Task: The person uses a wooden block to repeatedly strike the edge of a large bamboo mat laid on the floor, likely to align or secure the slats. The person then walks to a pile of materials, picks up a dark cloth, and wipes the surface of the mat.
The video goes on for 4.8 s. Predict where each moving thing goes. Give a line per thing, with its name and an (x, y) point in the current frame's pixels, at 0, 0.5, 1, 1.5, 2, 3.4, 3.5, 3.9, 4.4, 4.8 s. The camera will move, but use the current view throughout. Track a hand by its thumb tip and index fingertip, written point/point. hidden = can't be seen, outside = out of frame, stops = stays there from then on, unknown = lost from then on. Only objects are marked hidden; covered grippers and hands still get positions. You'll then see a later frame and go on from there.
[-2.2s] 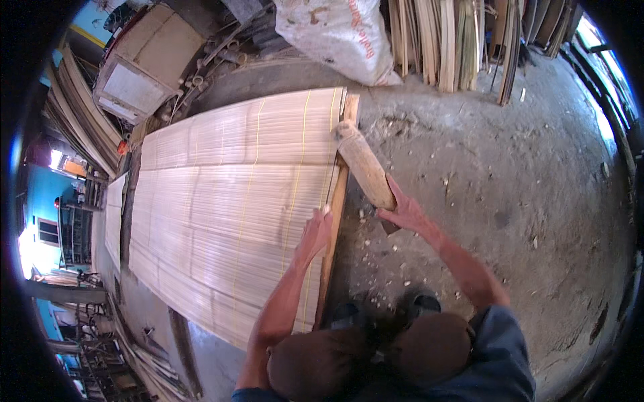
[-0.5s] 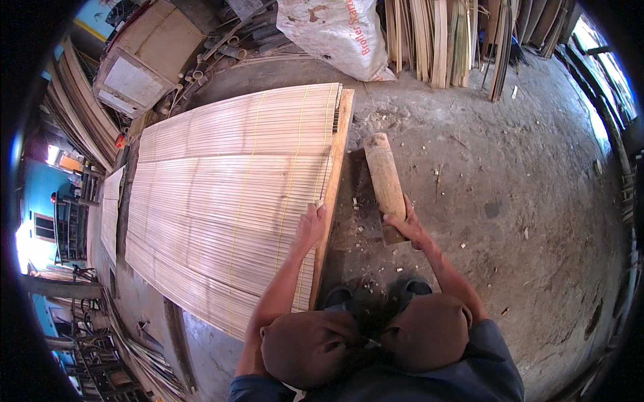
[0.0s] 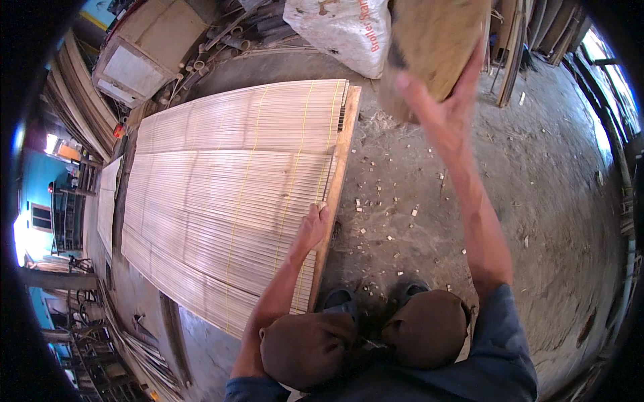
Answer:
thick bamboo block mallet: (435, 50) (377, 173) (387, 178) (355, 159) (381, 190) (364, 182) (364, 190) (367, 151) (362, 181) (372, 195)
wooden-handled knife: (325, 191) (325, 190) (325, 192) (328, 197) (320, 186) (322, 208) (322, 206) (320, 207) stops
left hand: (325, 211)/(318, 211) (326, 210)/(316, 213) (323, 210)/(316, 213) (324, 217)/(316, 221) (319, 203)/(310, 204) (325, 230)/(314, 230) (328, 229)/(316, 229) (319, 230)/(311, 230) (320, 230)/(312, 229) (326, 234)/(314, 233)
right hand: (403, 88)/(461, 40) (383, 214)/(397, 182) (387, 216)/(400, 188) (375, 186)/(393, 145) (387, 229)/(400, 199) (377, 225)/(388, 189) (378, 233)/(390, 199) (377, 208)/(393, 168) (372, 212)/(387, 172) (382, 235)/(396, 202)

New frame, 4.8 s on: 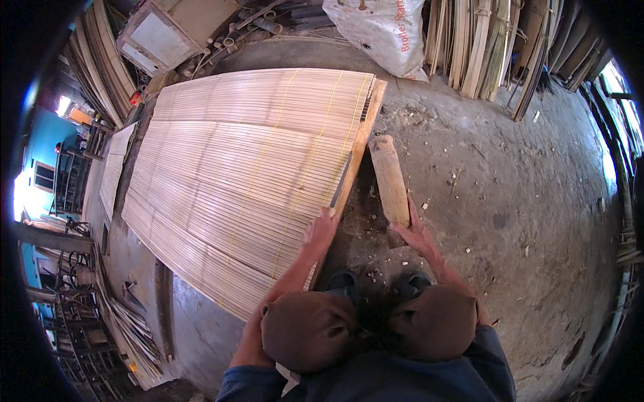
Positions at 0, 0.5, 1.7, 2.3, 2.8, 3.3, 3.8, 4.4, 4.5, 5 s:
thick bamboo block mallet: (389, 186) (439, 71) (429, 86) (386, 190) (399, 151) (370, 188) (382, 192) (372, 190) (363, 195) (370, 203)
wooden-handled knife: (335, 196) (330, 203) (326, 211) (337, 211) (332, 215) (324, 216) (329, 223) (338, 223) (327, 226) (326, 226)
left hand: (339, 219)/(328, 217) (331, 220)/(323, 222) (330, 227)/(322, 229) (335, 234)/(326, 230) (329, 233)/(321, 236) (329, 243)/(320, 235) (329, 241)/(319, 241) (332, 245)/(324, 244) (326, 252)/(318, 249) (327, 245)/(318, 247)
right hand: (394, 225)/(411, 196) (414, 132)/(460, 89) (415, 145)/(456, 103) (393, 232)/(407, 201) (400, 208)/(421, 172) (382, 228)/(399, 191) (387, 236)/(404, 206) (389, 231)/(409, 192) (381, 246)/(391, 208) (380, 244)/(392, 213)

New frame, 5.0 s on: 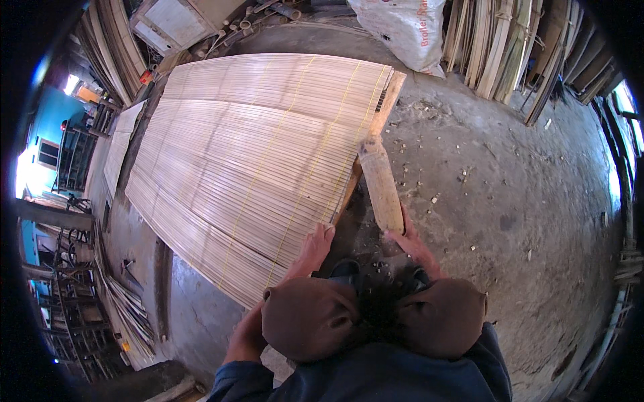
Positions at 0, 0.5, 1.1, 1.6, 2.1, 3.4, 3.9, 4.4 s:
thick bamboo block mallet: (381, 191) (492, 80) (382, 192) (454, 94) (384, 197) (381, 204) (454, 101) (376, 201)
wooden-handled knife: (335, 211) (331, 217) (335, 219) (328, 224) (329, 229) (333, 236) (318, 241) (324, 238)
left hand: (335, 230)/(326, 233) (327, 240)/(320, 240) (333, 243)/(322, 239) (325, 249)/(318, 251) (327, 254)/(316, 249) (332, 259)/(322, 254) (317, 267)/(312, 262) (320, 261)/(311, 256)
right hand: (388, 234)/(403, 203) (432, 138)/(492, 100) (390, 238)/(405, 205) (427, 168)/(470, 122) (393, 243)/(407, 208) (391, 244)/(402, 214) (432, 166)/(469, 122) (385, 248)/(401, 213)

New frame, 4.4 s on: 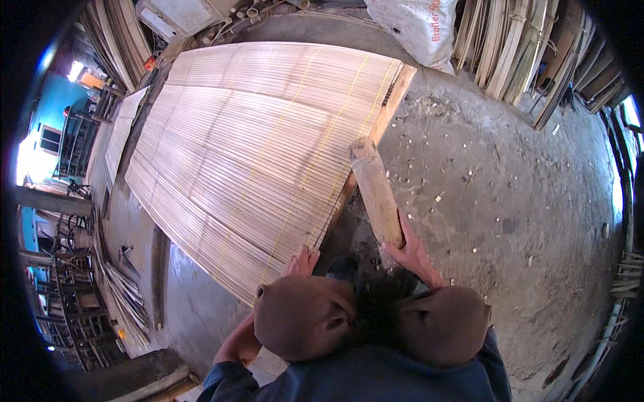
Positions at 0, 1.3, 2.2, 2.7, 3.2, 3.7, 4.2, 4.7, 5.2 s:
thick bamboo block mallet: (377, 197) (405, 205) stops
wooden-handled knife: (322, 233) (322, 234) (433, 177) (432, 197) stops
large bamboo slat mat: (258, 153) (258, 153) (259, 183) (244, 201) (259, 168) (266, 153) (265, 150) (259, 151) (274, 139)
long wooden plank: (354, 175) (354, 175) (354, 175) (354, 175) (354, 175) (361, 170) (364, 172) (371, 173) (371, 173)
left hand: (318, 257)/(308, 251) (306, 244)/(310, 250) (254, 299)/(261, 300) (203, 277)/(217, 266) (206, 248)/(216, 239) (200, 234)/(209, 225) (208, 236)/(215, 229) (207, 240)/(212, 235) (253, 248)/(258, 253)
right hand: (385, 246)/(403, 211) (361, 258)/(360, 227) (437, 205)/(434, 201) (400, 235)/(389, 223) (321, 281)/(311, 269) (304, 259)/(295, 249) (320, 269)/(315, 263) (344, 154)/(342, 167) (398, 78)/(397, 90)

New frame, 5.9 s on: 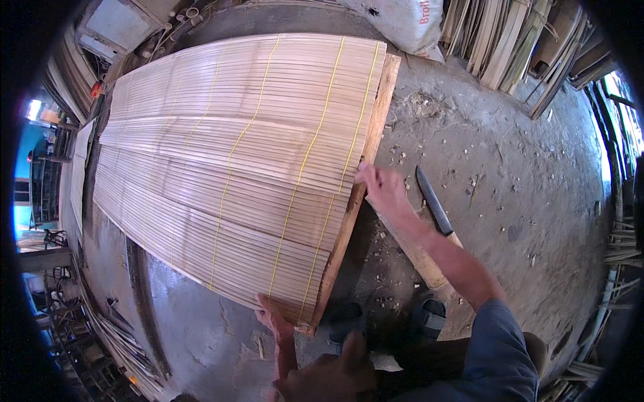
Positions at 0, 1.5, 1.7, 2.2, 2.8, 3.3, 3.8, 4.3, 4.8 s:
thick bamboo block mallet: (420, 255) (420, 255) (420, 255) (409, 237) (466, 211) (486, 201) (471, 207) (450, 210) (438, 214)
wooden-handled knife: (441, 218) (441, 218) (440, 216) (443, 220) (443, 220) (443, 220) (406, 233) (319, 230) (335, 189)
large bamboo slat mat: (241, 161) (239, 172) (231, 191) (223, 240) (233, 188) stops
left hand: (258, 300)/(263, 295) (262, 297)/(269, 294) (267, 305)/(274, 302) (272, 301)/(279, 297) (259, 306)/(253, 304) (258, 308)/(243, 305) (389, 279)/(390, 278) (332, 271)/(330, 271) (339, 226)/(330, 217)
right hand: (362, 179)/(367, 178) (415, 182)/(416, 175) (446, 235)/(450, 223) (422, 270)/(436, 240) (459, 247)/(485, 218) (477, 234)/(493, 215) (406, 277)/(408, 264) (451, 258)/(477, 226) (438, 252)/(443, 232)

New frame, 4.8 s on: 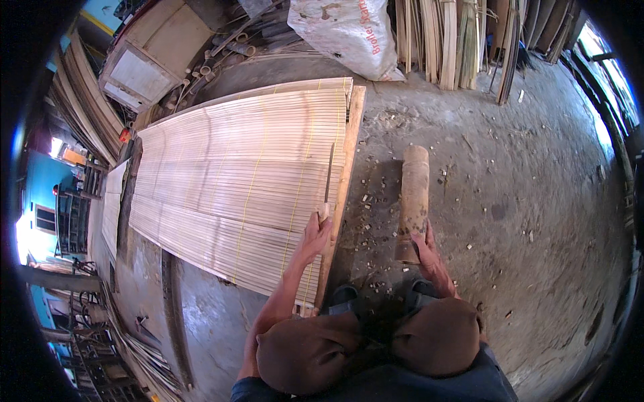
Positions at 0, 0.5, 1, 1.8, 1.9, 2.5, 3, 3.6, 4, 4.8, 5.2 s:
thick bamboo block mallet: (414, 204) (411, 207) (412, 150) (392, 181) (396, 186) (377, 153) (386, 195) (421, 99) (381, 193) (356, 183) (385, 204)
wooden-handled knife: (327, 195) (331, 199) (330, 201) (333, 202) (333, 202) (334, 205) (332, 206) (335, 213) (340, 211) (326, 219) (328, 220)
left hand: (330, 220)/(325, 216) (332, 216)/(323, 215) (332, 221)/(321, 222) (336, 225)/(324, 223) (335, 223)/(326, 223) (336, 236)/(332, 230) (335, 226)/(326, 226) (336, 236)/(328, 235) (344, 235)/(333, 233) (332, 247)/(324, 242) (332, 241)/(322, 239)
right hand: (414, 233)/(425, 221) (411, 234)/(419, 224) (414, 210)/(432, 177) (399, 223)/(413, 193) (403, 224)/(416, 196) (381, 201)/(405, 157) (393, 228)/(401, 211) (385, 172)/(423, 129) (393, 235)/(402, 205) (376, 229)/(384, 188) (392, 241)/(402, 219)

